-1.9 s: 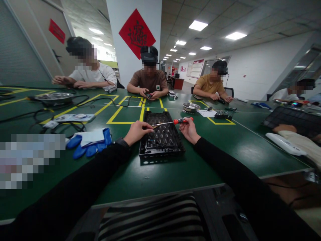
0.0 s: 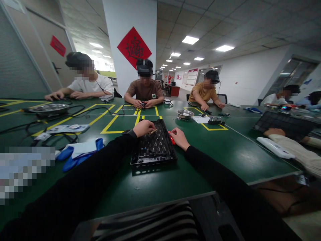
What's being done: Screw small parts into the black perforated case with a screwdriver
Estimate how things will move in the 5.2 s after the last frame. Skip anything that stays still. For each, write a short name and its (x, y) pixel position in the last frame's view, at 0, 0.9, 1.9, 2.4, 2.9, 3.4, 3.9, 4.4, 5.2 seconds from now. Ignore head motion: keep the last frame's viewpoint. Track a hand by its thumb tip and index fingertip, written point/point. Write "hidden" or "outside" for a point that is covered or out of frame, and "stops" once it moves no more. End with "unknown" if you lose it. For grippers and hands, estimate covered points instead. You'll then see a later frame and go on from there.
red and black screwdriver: (171, 137) hidden hidden hidden hidden hidden hidden (163, 138) (163, 138)
small narrow circuit board: (152, 133) (153, 135) (154, 140) (151, 146) (153, 148) (151, 148) (152, 145) (148, 155) (145, 159)
left hand: (155, 130)/(155, 131) (146, 137)/(148, 137) (155, 139)/(151, 139) (154, 138)/(147, 143) (154, 138)/(150, 144) (155, 140)/(149, 145) (154, 138)/(149, 143) (146, 130)/(145, 136) (142, 134)/(137, 140)
right hand: (171, 133)/(172, 134) (160, 138)/(159, 134) (153, 143)/(153, 142) (153, 144)/(153, 144) (153, 144)/(154, 146) (152, 146)/(154, 147) (151, 146)/(153, 145) (149, 153)/(150, 151) (149, 159)/(149, 157)

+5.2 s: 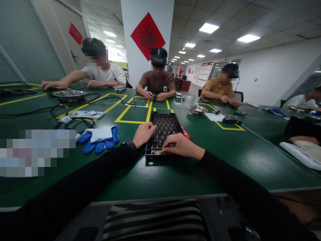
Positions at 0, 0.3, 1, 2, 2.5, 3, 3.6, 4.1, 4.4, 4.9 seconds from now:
left hand: (156, 126)/(151, 132) (156, 126)/(150, 132) (156, 126)/(150, 132) (156, 126)/(150, 132) (156, 126)/(150, 132) (154, 126)/(149, 132) (156, 124)/(154, 130) (163, 131)/(164, 130) (163, 131)/(162, 132) (163, 131)/(163, 133)
right hand: (164, 152)/(163, 150) (164, 152)/(163, 150) (164, 151)/(163, 150) (164, 152)/(163, 150) (164, 154)/(162, 150) (162, 133)/(161, 131) (161, 136)/(158, 131) (164, 131)/(163, 128) (164, 131)/(162, 128) (164, 131)/(164, 132)

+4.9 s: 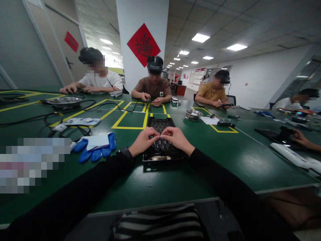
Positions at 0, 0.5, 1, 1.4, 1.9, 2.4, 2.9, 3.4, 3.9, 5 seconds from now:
left hand: (160, 136)/(160, 138) (154, 134)/(155, 138) (152, 130)/(153, 134) (152, 131)/(153, 134) (153, 132)/(152, 134) (152, 132)/(152, 134) (152, 132)/(152, 134) (152, 132)/(152, 134) (152, 132)/(152, 134) (151, 133)/(149, 130)
right hand: (161, 136)/(162, 137) (157, 138)/(158, 137) (154, 151)/(154, 152) (155, 153)/(154, 155) (154, 154)/(153, 156) (154, 153)/(153, 155) (154, 152)/(153, 153) (154, 154)/(153, 156) (153, 154)/(153, 156) (183, 137)/(178, 137)

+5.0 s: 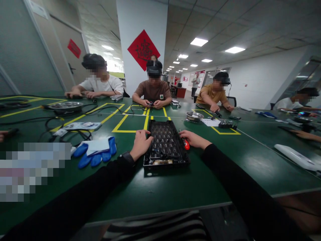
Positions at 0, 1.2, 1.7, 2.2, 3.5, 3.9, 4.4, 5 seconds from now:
red and black screwdriver: (184, 140) (169, 132) (167, 131) (165, 131) (166, 131) (166, 132) (166, 133) (163, 132)
left hand: (151, 137)/(150, 134) (163, 144)/(162, 149) (168, 153)/(162, 149) stops
right hand: (185, 141)/(179, 140) (170, 130)/(164, 126) (170, 129)/(162, 129) (169, 130)/(162, 129) (168, 132)/(163, 129) (169, 132)/(165, 131) (166, 135)/(167, 132) (167, 133)/(163, 132)

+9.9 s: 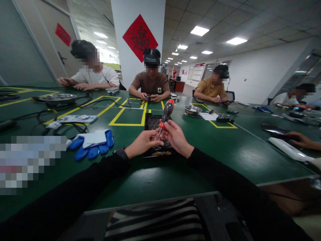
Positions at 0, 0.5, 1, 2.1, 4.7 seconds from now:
left hand: (164, 144)/(155, 143) (164, 144)/(155, 143) (164, 142)/(155, 142) (164, 143)/(155, 142) (213, 183)/(219, 169)

